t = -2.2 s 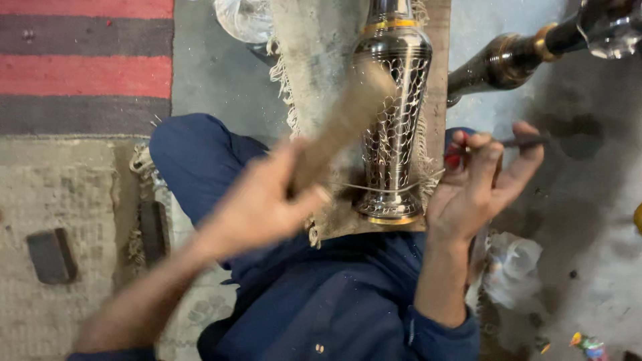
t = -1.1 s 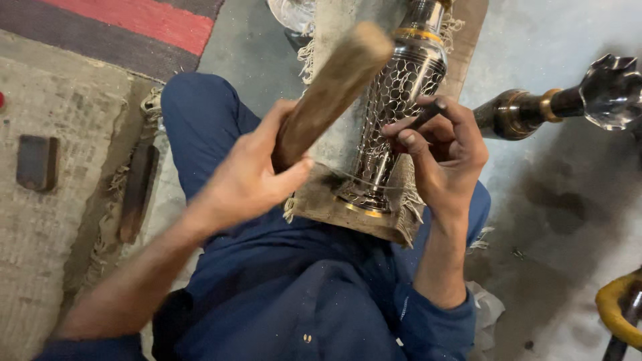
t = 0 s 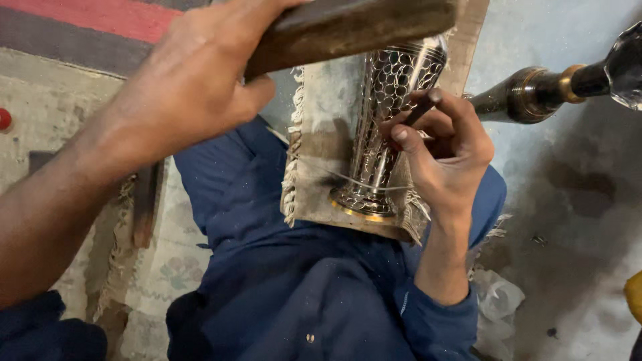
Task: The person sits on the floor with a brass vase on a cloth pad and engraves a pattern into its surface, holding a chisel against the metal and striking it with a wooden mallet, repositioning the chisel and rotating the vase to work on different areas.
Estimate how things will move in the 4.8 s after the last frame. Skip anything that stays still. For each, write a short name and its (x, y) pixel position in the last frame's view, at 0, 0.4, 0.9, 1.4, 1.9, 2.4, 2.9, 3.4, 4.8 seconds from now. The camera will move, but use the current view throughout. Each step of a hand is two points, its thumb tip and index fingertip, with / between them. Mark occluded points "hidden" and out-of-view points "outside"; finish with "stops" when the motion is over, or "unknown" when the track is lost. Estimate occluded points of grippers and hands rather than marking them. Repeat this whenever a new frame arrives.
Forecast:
wooden mallet: (316, 35) (317, 59) (347, 39) (310, 52) (314, 40) outside (245, 55) (257, 85) (268, 74)
dark metal chisel: (414, 114) (412, 118) (411, 115) (401, 117) (401, 111) (399, 113) (410, 110) (388, 102) (381, 97)
left hand: (265, 69)/outside (286, 73)/(326, 4) (285, 55)/outside (287, 57)/outside (272, 52)/outside (275, 53)/outside (290, 113)/(275, 54) (258, 139)/(245, 92) (251, 126)/(237, 56)
right hand: (400, 128)/(423, 101) (399, 129)/(420, 104) (396, 128)/(417, 102) (389, 128)/(405, 100) (387, 128)/(405, 95) (387, 129)/(401, 97) (402, 128)/(411, 89) (386, 119)/(381, 85) (374, 121)/(381, 77)

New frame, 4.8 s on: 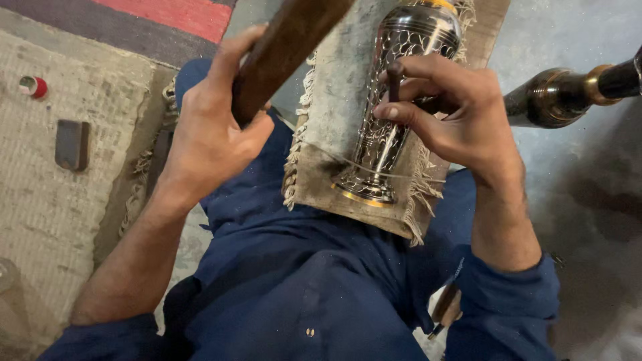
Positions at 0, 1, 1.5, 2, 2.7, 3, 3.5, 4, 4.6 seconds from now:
wooden mallet: (281, 55) (301, 59) (296, 64) (264, 34) (287, 96) (283, 95) (283, 95) (283, 95) (284, 100)
dark metal chisel: (393, 88) (401, 84) (401, 86) (400, 93) (472, 123) (482, 140) (502, 203) (495, 146) (383, 106)
engraved honeycomb-pattern brass vase: (408, 65) (408, 65) (408, 65) (408, 65) (408, 65) (408, 65) (410, 84) (413, 83) (403, 66)
left hand: (262, 108)/(252, 35) (265, 88)/(267, 15) (264, 86)/(292, 26) (261, 83)/(300, 24) (276, 123)/(294, 96) (336, 160)/(355, 147) (404, 238)/(409, 231) (411, 230)/(414, 222) (281, 126)/(276, 98)
right hand: (385, 113)/(395, 67) (401, 107)/(403, 65) (395, 109)/(393, 68) (398, 111)/(397, 69) (459, 102)/(470, 101) (474, 149)/(473, 143) (497, 201)/(516, 191) (477, 155)/(490, 142) (391, 126)/(376, 96)

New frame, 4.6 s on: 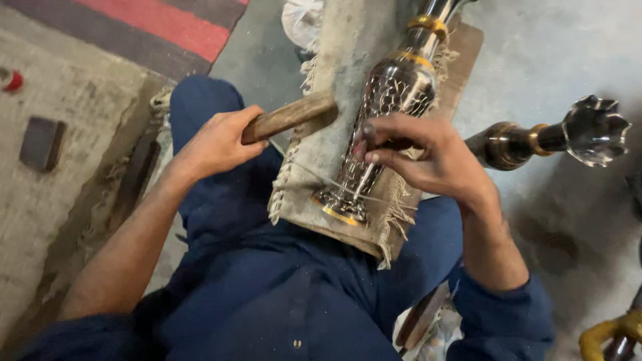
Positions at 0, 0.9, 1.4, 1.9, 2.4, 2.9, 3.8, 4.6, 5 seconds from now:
wooden mallet: (273, 122) (269, 146) (272, 140) (261, 122) (245, 116) (263, 113) (272, 121) (268, 121) (264, 109)
dark metal chisel: (367, 138) (355, 133) (353, 139) (360, 129) (359, 129) (362, 130) (359, 131) (358, 136) (437, 154)
left hand: (267, 145)/(264, 119) (260, 192)/(245, 137) (238, 176)/(244, 120) (239, 165)/(240, 105) (247, 164)/(222, 96) (241, 156)/(252, 97) (241, 145)/(256, 98) (237, 146)/(257, 97) (259, 140)/(266, 109)
right hand: (373, 156)/(362, 128) (367, 147)/(349, 118) (363, 152)/(347, 132) (360, 143)/(355, 112) (363, 152)/(354, 122) (365, 146)/(360, 115) (364, 149)/(355, 120) (369, 153)/(354, 130) (402, 161)/(430, 148)

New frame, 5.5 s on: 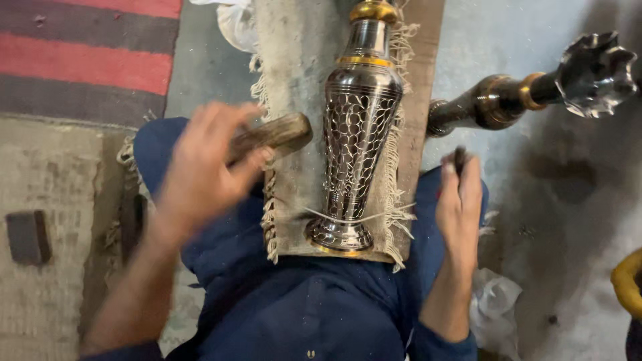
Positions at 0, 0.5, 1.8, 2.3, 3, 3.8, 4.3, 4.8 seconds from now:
wooden mallet: (256, 142) (249, 143) (304, 97) (323, 93) (333, 94) (299, 100) (350, 64) (370, 67)
dark metal chisel: (459, 160) (465, 202) (413, 157) (418, 151) (421, 152) (414, 156) (411, 155) (419, 152)
left hand: (270, 166)/(262, 119) (383, 256)/(396, 248) (252, 133)/(270, 72) (263, 108)/(307, 50) (260, 99)/(304, 53) (259, 80)/(309, 52) (266, 73)/(313, 51) (284, 91)/(313, 47)
right hand: (450, 165)/(448, 160) (464, 203)/(474, 189) (398, 161)/(426, 143) (402, 157)/(432, 135) (408, 156)/(433, 136) (402, 158)/(427, 136) (397, 159)/(424, 137) (400, 156)/(432, 139)

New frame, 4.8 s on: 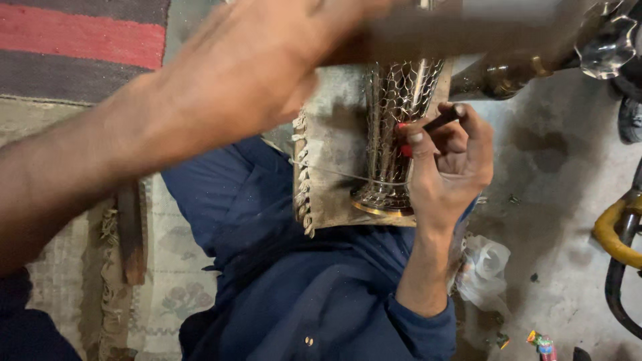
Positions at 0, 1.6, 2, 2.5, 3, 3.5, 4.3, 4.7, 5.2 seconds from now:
wooden mallet: (416, 28) (385, 46) (350, 66) (365, 50) (340, 50) (314, 48) (277, 44) (355, 48) (361, 51)
dark metal chisel: (437, 122) (427, 130) (422, 134) (420, 132) (412, 134) (417, 129) (408, 129) (399, 131) (405, 122)
left hand: (321, 55)/(360, 6) (311, 61)/(387, 2) (300, 51)/(362, 14) (300, 46)/(355, 4) (299, 50)/(344, 3) unknown
right hand: (418, 127)/(451, 109) (408, 134)/(437, 118) (408, 137)/(434, 119) (405, 137)/(428, 117) (402, 139)/(421, 120) (401, 133)/(427, 115) (395, 138)/(414, 111) (388, 138)/(409, 114) (391, 136)/(413, 108)

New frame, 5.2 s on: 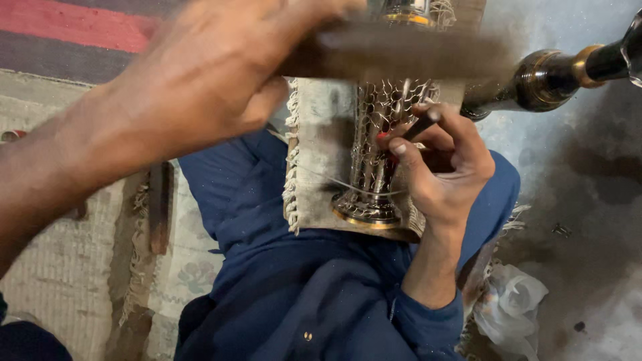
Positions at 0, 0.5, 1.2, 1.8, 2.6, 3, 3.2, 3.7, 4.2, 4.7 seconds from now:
wooden mallet: (351, 52) (318, 64) (328, 54) (305, 44) (240, 26) (265, 37) (314, 54) (297, 57) (358, 22) (299, 36)
dark metal chisel: (415, 128) (412, 133) (412, 139) (413, 136) (437, 119) (413, 123) (409, 125) (408, 126) (404, 128) (398, 131)
left hand: (274, 61)/(339, 12) (274, 61)/(329, 13) (276, 42)/(340, 10) (266, 49)/(338, 3) (272, 97)/(260, 10) (285, 112)/(285, 51) (260, 104)/(280, 39) (256, 79)/(332, 10) (265, 56)/outside (263, 40)/outside
right hand: (399, 142)/(424, 115) (399, 143)/(420, 115) (401, 147)/(423, 119) (397, 143)/(421, 118) (423, 129)/(450, 93) (399, 135)/(418, 101) (397, 134)/(418, 102) (394, 140)/(426, 105) (391, 140)/(415, 106) (387, 141)/(405, 107)

